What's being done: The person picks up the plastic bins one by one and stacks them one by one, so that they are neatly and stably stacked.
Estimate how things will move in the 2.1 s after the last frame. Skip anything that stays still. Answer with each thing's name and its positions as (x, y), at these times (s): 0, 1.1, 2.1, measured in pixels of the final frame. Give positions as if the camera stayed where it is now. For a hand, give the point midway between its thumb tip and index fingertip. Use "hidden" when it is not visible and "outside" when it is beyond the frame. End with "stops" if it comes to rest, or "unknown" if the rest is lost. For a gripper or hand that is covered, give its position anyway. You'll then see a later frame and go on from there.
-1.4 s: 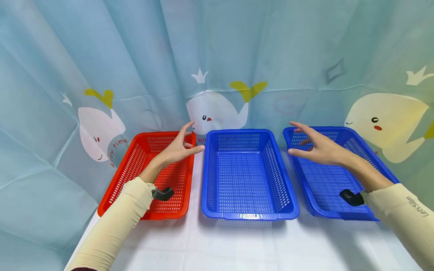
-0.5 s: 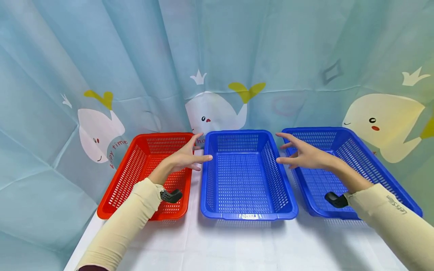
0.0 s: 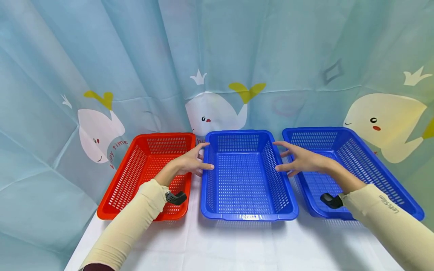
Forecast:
right hand: (283, 155) (285, 166) (290, 157)

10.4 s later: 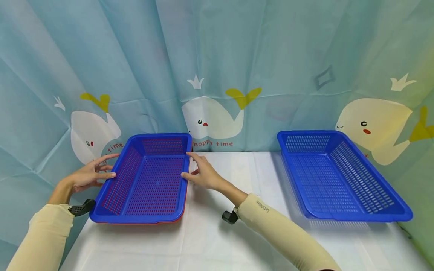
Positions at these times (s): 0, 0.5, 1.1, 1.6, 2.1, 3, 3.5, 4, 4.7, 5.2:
blue plastic basket: (151, 178) (150, 178) (151, 178) (151, 178) (151, 178) (156, 179) (165, 181) (178, 180) (202, 180) (216, 180)
red plastic basket: (151, 181) (151, 181) (151, 181) (151, 181) (152, 181) (156, 182) (166, 184) (179, 183) (202, 183) (216, 183)
left hand: (125, 164) (126, 165) (127, 166) (127, 166) (126, 167) (131, 168) (139, 169) (153, 170) (175, 170) (190, 170)
right hand: (192, 163) (192, 165) (191, 166) (191, 166) (191, 166) (197, 168) (207, 168) (222, 168) (245, 169) (260, 169)

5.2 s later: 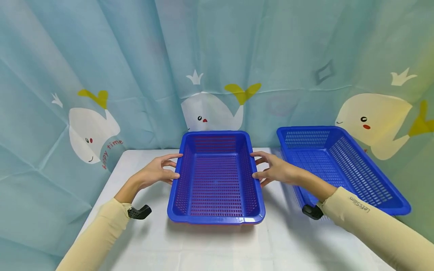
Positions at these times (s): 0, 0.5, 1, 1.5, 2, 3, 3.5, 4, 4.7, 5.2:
blue plastic basket: (216, 177) (227, 177) stops
red plastic basket: (216, 180) (227, 180) stops
left hand: (190, 166) (200, 165) (200, 165) (200, 164) (197, 147) (214, 127) (239, 117) (275, 117) (300, 131) (304, 144)
right hand: (260, 165) (270, 166) (270, 166) (273, 163) (279, 149) (313, 134) (339, 129) (357, 126) (370, 135) (375, 146)

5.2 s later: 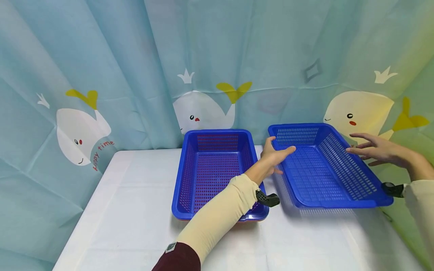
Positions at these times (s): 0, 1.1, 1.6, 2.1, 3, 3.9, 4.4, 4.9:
blue plastic basket: (317, 166) (318, 165) (317, 165) (318, 165) (318, 164) (324, 158) (331, 150) (333, 150)
left hand: (294, 142) (294, 157) (294, 157) (294, 157) (294, 155) (297, 147) (298, 140) (299, 138)
right hand: (360, 142) (358, 152) (357, 153) (359, 152) (360, 152) (373, 145) (384, 133) (389, 133)

